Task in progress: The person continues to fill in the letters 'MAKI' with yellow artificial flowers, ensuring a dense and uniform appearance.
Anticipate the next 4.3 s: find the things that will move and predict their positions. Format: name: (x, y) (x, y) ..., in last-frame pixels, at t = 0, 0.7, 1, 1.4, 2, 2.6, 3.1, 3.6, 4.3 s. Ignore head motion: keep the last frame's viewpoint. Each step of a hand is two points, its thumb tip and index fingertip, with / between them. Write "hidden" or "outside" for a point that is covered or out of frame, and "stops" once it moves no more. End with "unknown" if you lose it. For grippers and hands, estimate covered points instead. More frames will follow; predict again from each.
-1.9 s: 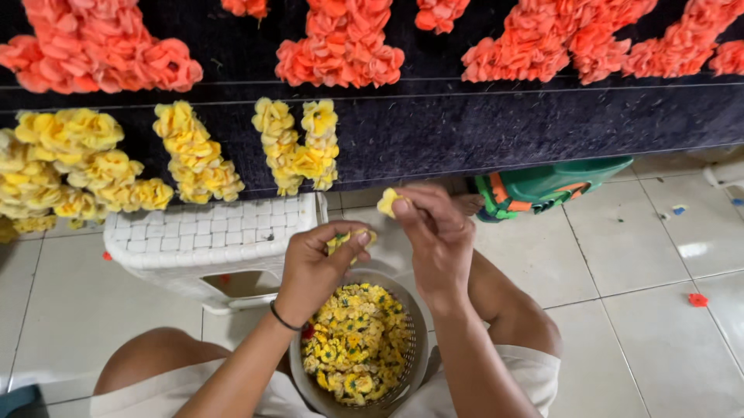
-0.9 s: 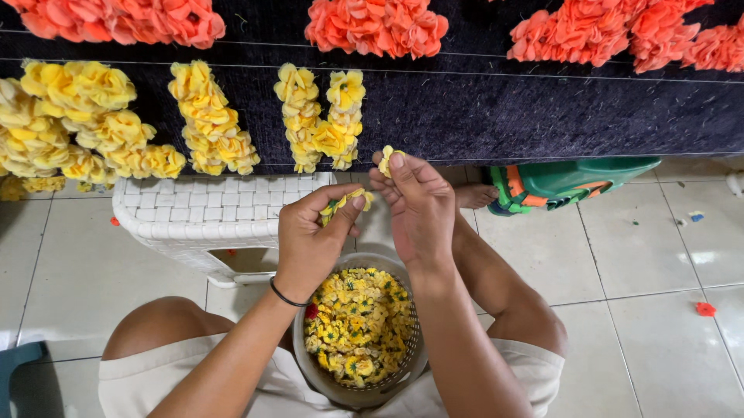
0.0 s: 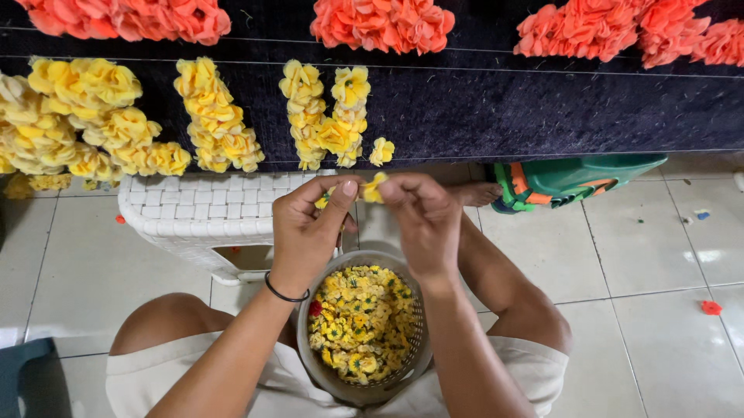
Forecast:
handful of yellow fabric flowers: (328, 197) (352, 190) (348, 186) (358, 221) (352, 226) (345, 230) (365, 228) (353, 198) (353, 176)
small yellow fabric flower: (373, 188) (387, 149) (381, 146) (383, 143) hidden hidden hidden hidden hidden
small yellow fabric flower: hidden hidden hidden (373, 178) (386, 140) (383, 138) (383, 138) (383, 138) hidden
small yellow fabric flower: hidden hidden hidden hidden hidden hidden (436, 164) (408, 136) (385, 128)
left hand: (352, 193)/(359, 185) (366, 186)/(373, 155) (361, 181)/(364, 160) (359, 189)/(374, 170) (357, 176)/(375, 154) (349, 185)/(380, 192) (376, 216)/(386, 199) (376, 218)/(383, 192) (365, 177)/(373, 158)
right hand: (386, 187)/(382, 188) (400, 153)/(395, 155) (387, 145)/(387, 162) (372, 191)/(378, 178) (398, 143)/(396, 146) (364, 205)/(368, 192) (443, 172)/(439, 154) (419, 139)/(411, 132) (393, 132)/(396, 136)

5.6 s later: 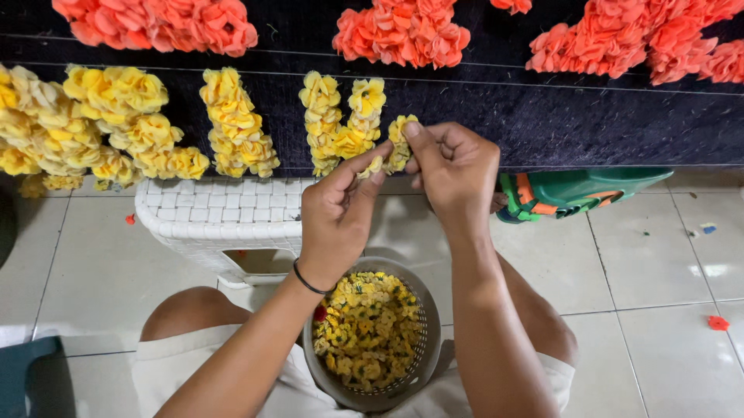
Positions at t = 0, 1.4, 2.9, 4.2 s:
left hand: (378, 181)/(391, 153) (394, 231)/(402, 193) (382, 335)/(373, 342) (401, 256)/(402, 265)
right hand: (409, 130)/(411, 143) (432, 128)/(441, 127) (389, 319)/(388, 326) (424, 270)/(424, 257)

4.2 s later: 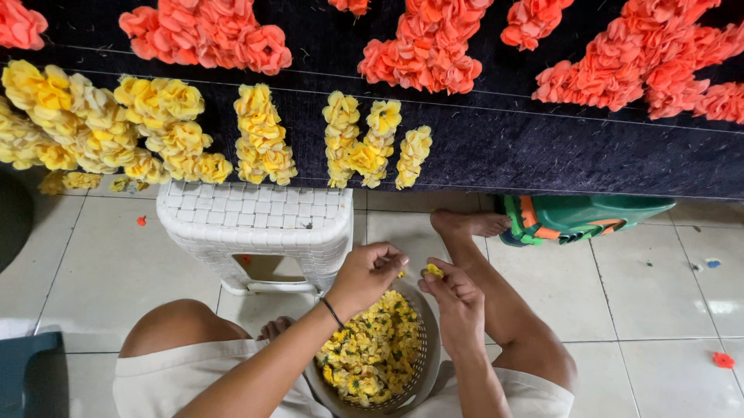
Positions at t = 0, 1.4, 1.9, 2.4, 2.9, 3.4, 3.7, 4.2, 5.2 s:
small yellow fabric flower: (434, 271) (422, 126) (425, 125) hidden hidden hidden hidden hidden hidden
small yellow fabric flower: (401, 273) (382, 167) (407, 163) (419, 114) (420, 122) (411, 120) stops
left hand: (409, 267)/(409, 276) (392, 178)/(398, 159) (400, 182)/(405, 134) (418, 185)/(408, 117) (412, 237)/(425, 212) (373, 347)/(376, 330) (359, 348)/(369, 328) (372, 323)/(387, 330) (412, 299)/(410, 293)
right hand: (430, 283)/(430, 270) (432, 127)/(434, 127) (418, 161)/(424, 155) (433, 113)/(436, 120) (441, 128)/(440, 143) (392, 345)/(377, 327) (381, 336)/(385, 335) (400, 339)/(387, 315) (463, 160)/(466, 154)

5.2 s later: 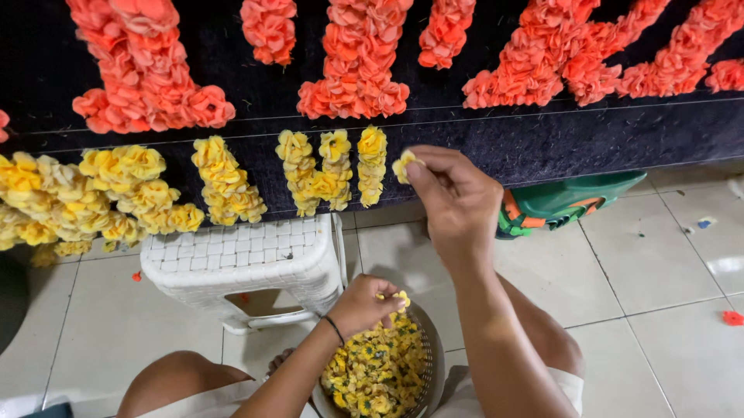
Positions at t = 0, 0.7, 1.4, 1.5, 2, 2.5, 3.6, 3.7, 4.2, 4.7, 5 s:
small yellow fabric flower: (403, 166) (373, 139) (373, 139) (373, 139) (373, 139) (373, 139) hidden hidden hidden hidden hidden
small yellow fabric flower: (401, 300) (362, 218) (390, 137) (391, 133) (388, 138) stops
small yellow fabric flower: hidden hidden (342, 231) (342, 227) (338, 219) (400, 207) (379, 191) (375, 191) (375, 191) hidden hidden
small yellow fabric flower: hidden hidden hidden hidden (316, 245) (351, 259) (347, 227) (350, 227) (389, 202) (384, 191) (384, 191)
left hand: (401, 309)/(400, 304) (367, 237)/(362, 208) (354, 238)/(368, 227) (356, 234)/(365, 231) (354, 231)/(359, 218) (365, 271)/(380, 234) (359, 239)/(363, 225) (360, 241)/(361, 219) (375, 265)/(376, 223) (380, 275)/(390, 256) (386, 351)/(381, 345)
right hand: (409, 172)/(411, 167) (372, 196)/(387, 196) (392, 139)/(397, 142) (394, 140)/(407, 147) (400, 163)/(420, 166) (403, 206)/(404, 206) (383, 198)/(387, 201) (382, 211)/(391, 203) (389, 204)/(394, 206) (403, 220)/(421, 231) (378, 296)/(383, 297)

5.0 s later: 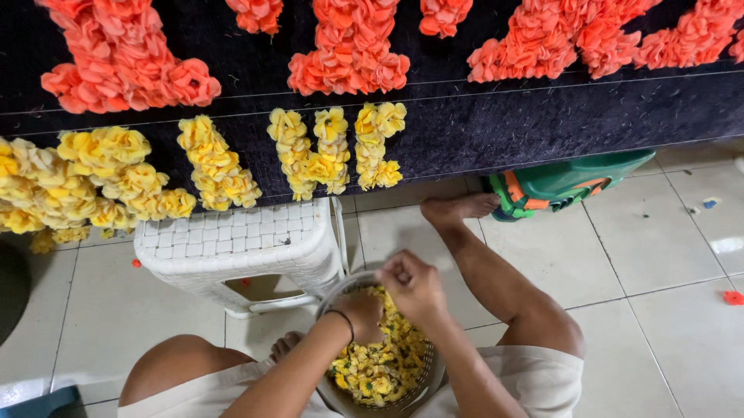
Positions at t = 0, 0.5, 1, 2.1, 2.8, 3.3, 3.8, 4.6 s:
small yellow fabric flower: hidden hidden hidden (422, 224) (376, 149) (377, 149) (377, 149) hidden
small yellow fabric flower: hidden hidden hidden (386, 258) (369, 220) (395, 149) stops
small yellow fabric flower: hidden hidden hidden (366, 254) (335, 226) (333, 212) (342, 217) (407, 260)
left hand: (389, 335)/(384, 329) (360, 367)/(363, 353) (382, 327)/(390, 315) (389, 270)/(397, 255) (360, 233)/(359, 215) (353, 221)/(359, 199) (360, 227)/(369, 214) (393, 262)/(398, 260)
right hand: (381, 281)/(386, 282) (394, 351)/(390, 348) (388, 321)/(386, 318) (426, 240)/(423, 230) (384, 154)/(398, 156) (401, 155)/(404, 154) (421, 151)/(443, 157) (404, 264)/(404, 259)

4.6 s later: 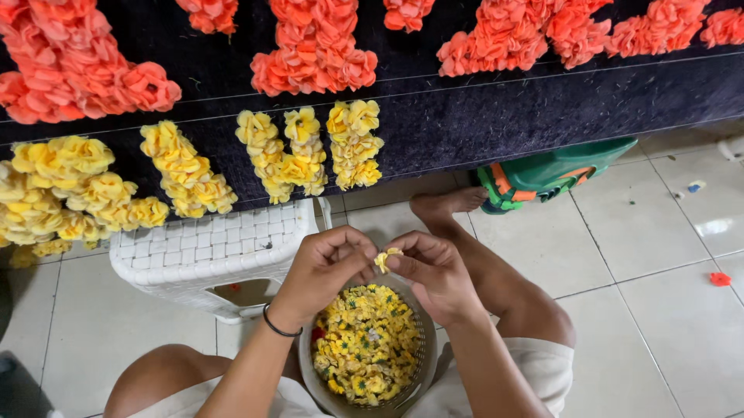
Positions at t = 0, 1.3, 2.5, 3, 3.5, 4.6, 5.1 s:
small yellow fabric flower: (387, 259) (416, 196) (392, 172) stops
small yellow fabric flower: hidden hidden hidden hidden hidden (402, 298) (403, 274)
small yellow fabric flower: hidden hidden hidden hidden hidden (367, 287) (372, 265)
left hand: (374, 261)/(380, 259) (360, 243)/(368, 235) (368, 254)/(372, 245) (373, 349)/(376, 337) (389, 321)/(397, 308) (368, 297)/(378, 289) (375, 277)/(381, 273)
right hand: (386, 263)/(386, 257) (423, 204)/(417, 199) (405, 183)/(403, 199) (366, 339)/(364, 336) (405, 334)/(400, 328) (412, 303)/(398, 294) (404, 283)/(396, 276)

